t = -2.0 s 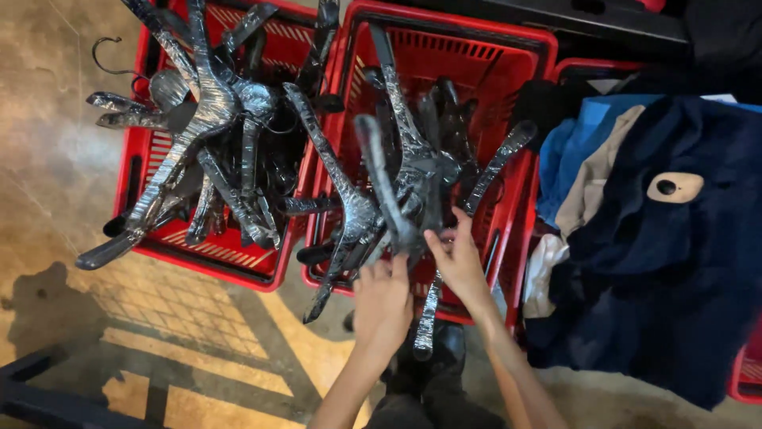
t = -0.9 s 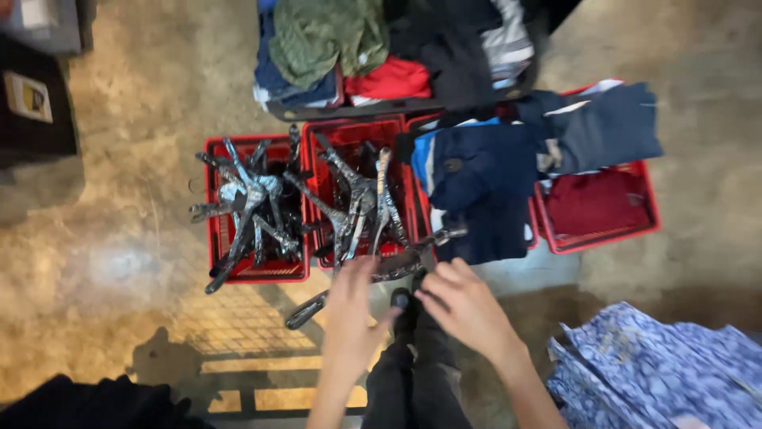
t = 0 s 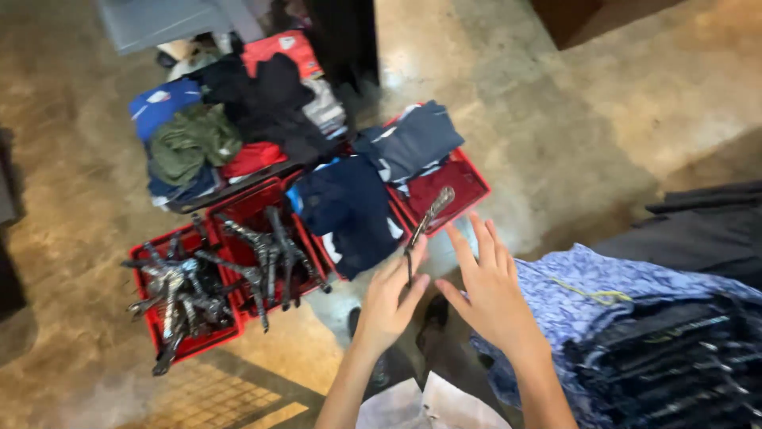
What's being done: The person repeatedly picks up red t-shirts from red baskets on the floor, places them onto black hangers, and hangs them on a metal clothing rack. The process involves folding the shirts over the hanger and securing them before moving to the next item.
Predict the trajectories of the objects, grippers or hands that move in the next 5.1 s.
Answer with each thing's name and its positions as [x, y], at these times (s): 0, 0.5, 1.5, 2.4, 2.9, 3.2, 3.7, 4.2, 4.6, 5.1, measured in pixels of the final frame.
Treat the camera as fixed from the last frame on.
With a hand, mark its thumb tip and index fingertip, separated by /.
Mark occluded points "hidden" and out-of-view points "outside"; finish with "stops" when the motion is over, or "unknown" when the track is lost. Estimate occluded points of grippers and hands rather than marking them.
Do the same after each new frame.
black plastic-wrapped hanger: [407, 256] [437, 169] [427, 112] [429, 121] [427, 112] [432, 121] [459, 153] [453, 192] [438, 205] [359, 198]
red t-shirt with logo stripe: [441, 191] [441, 191] [441, 191] [435, 117] [440, 86] [455, 100] [469, 148] [528, 99] [463, 162] [395, 140]
left hand: [426, 280]/[427, 239] [465, 184]/[461, 144] [449, 123]/[455, 100] [448, 132]/[454, 108] [455, 122]/[440, 92] [463, 133]/[458, 116] [486, 160]/[486, 128] [512, 195]/[492, 154] [443, 169]/[435, 156] [435, 198]/[385, 167]
right hand: [440, 284]/[449, 224] [467, 180]/[477, 136] [453, 131]/[452, 107] [441, 125]/[448, 128] [454, 114]/[453, 111] [471, 139]/[472, 108] [483, 186]/[475, 179] [545, 125]/[520, 118] [476, 213]/[466, 183] [405, 108]/[392, 122]

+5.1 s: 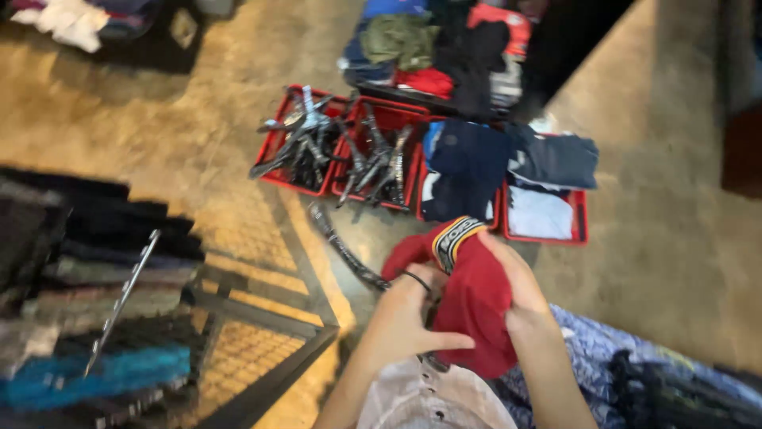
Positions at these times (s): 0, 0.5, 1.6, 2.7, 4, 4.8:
black plastic-wrapped hanger: [405, 296] [326, 275] outside outside outside hidden
red t-shirt with logo stripe: [462, 292] [378, 252] outside outside outside outside
left hand: [467, 342]/[442, 283] [360, 276]/[361, 259] outside outside outside unknown
right hand: [489, 240]/[472, 240] [401, 266]/[366, 223] outside outside outside outside

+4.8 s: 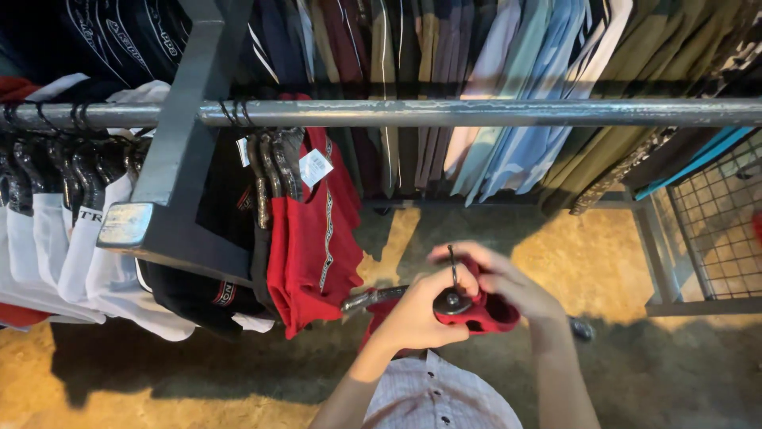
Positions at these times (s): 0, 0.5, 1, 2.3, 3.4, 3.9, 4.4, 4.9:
black plastic-wrapped hanger: [452, 303] [432, 279] [508, 279] [460, 301] [529, 294] [495, 303] [469, 315] [489, 302]
red t-shirt with logo stripe: [476, 312] [460, 311] [388, 290] [399, 292] [431, 290] [375, 257] [412, 260] [400, 288]
left hand: [466, 330]/[476, 297] [436, 307]/[453, 269] [387, 278]/[382, 252] [393, 283]/[383, 252] [411, 281]/[382, 296] [410, 272]/[402, 262] [418, 279]/[411, 267] [401, 271]/[396, 261]
right hand: [475, 281]/[451, 252] [453, 272]/[457, 270] [507, 305]/[496, 307] [426, 293]/[423, 282] [477, 289]/[474, 258] [445, 301]/[457, 279] [433, 302]/[436, 246] [431, 297]/[450, 246]

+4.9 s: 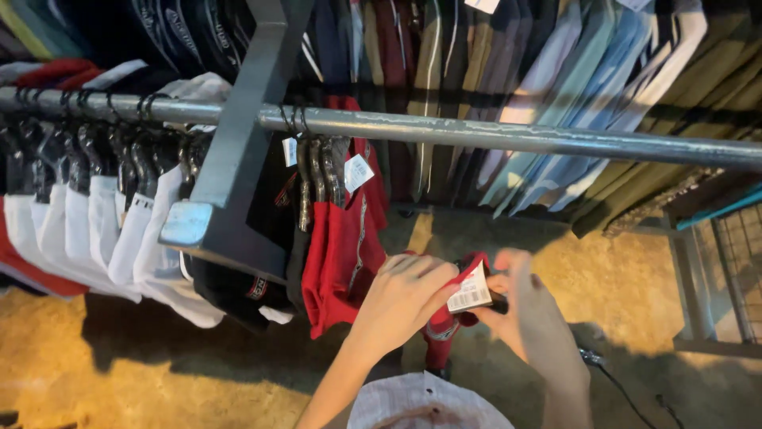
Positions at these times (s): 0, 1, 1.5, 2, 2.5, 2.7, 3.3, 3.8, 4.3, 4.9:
black plastic-wrapped hanger: [536, 328] [524, 292] [536, 293] [518, 264] [499, 259] [471, 245] [507, 229] [536, 239] [419, 252] [411, 288]
red t-shirt with logo stripe: [445, 304] [418, 278] [434, 302] [438, 290] [419, 283] [417, 276] [418, 297] [425, 302] [425, 304] [451, 318]
left hand: [453, 289]/[448, 278] [414, 294]/[413, 260] [426, 312]/[442, 273] [455, 295]/[430, 273] [453, 293]/[440, 281] [446, 301]/[429, 266] [416, 283]/[406, 275] [398, 283]/[381, 279] [444, 266]/[437, 241] [425, 297]/[439, 271]
right hand: [473, 315]/[498, 265] [478, 289]/[486, 273] [518, 292]/[498, 266] [464, 292]/[459, 250] [440, 303]/[427, 282] [444, 319]/[445, 298] [488, 266]/[482, 260] [443, 268]/[442, 242] [451, 295]/[457, 275] [507, 306]/[494, 289]

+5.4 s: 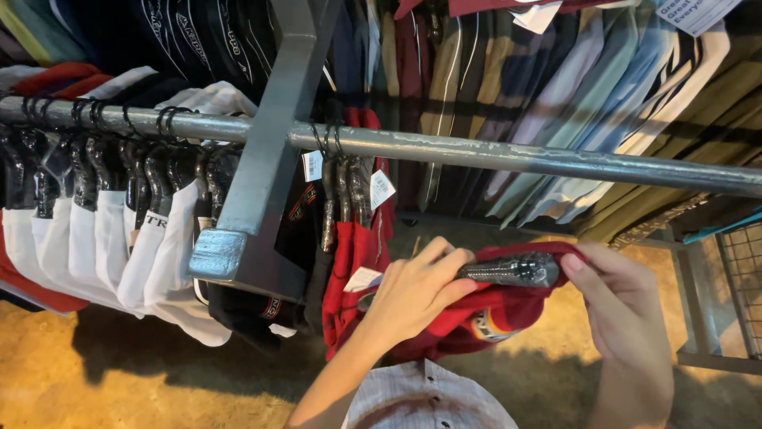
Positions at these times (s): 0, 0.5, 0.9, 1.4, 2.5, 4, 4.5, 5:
black plastic-wrapped hanger: [417, 286] [419, 292] [411, 302] [440, 294] [477, 273] [450, 326] [467, 339] [438, 293]
red t-shirt with logo stripe: [470, 310] [485, 297] [477, 315] [506, 313] [490, 296] [442, 364] [461, 388] [431, 346]
left hand: [475, 288]/[469, 260] [480, 292]/[469, 268] [484, 308]/[456, 266] [477, 301]/[450, 283] [456, 307]/[430, 300] [481, 357]/[428, 278] [492, 361]/[453, 256] [470, 313]/[446, 218]
right hand: [571, 266]/[557, 250] [547, 264]/[551, 264] [489, 249]/[516, 259] [466, 256]/[488, 270] [501, 236]/[498, 231] [477, 278]/[479, 302] [483, 308]/[491, 336] [452, 265]/[468, 304]

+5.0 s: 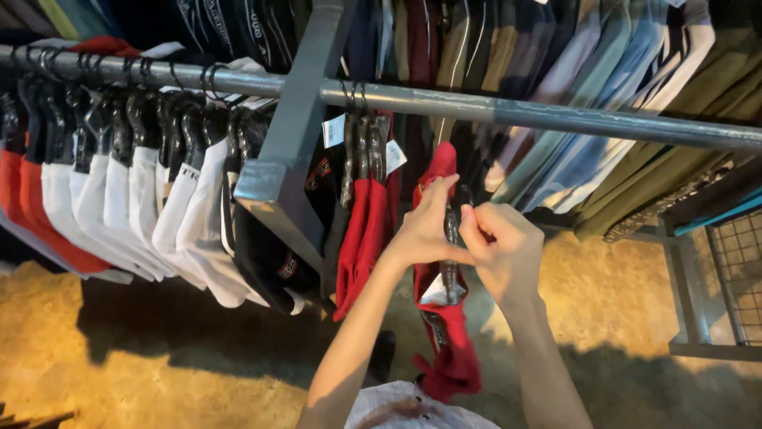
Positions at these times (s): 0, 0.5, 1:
black plastic-wrapped hanger: [451, 238] [415, 205] [385, 138]
red t-shirt with logo stripe: [443, 286] [401, 255] [383, 218]
left hand: [479, 261]/[458, 177] [449, 241]/[426, 142] [414, 173]/[386, 99]
right hand: [468, 203]/[481, 239] [437, 154]/[449, 184] [384, 69]/[400, 95]

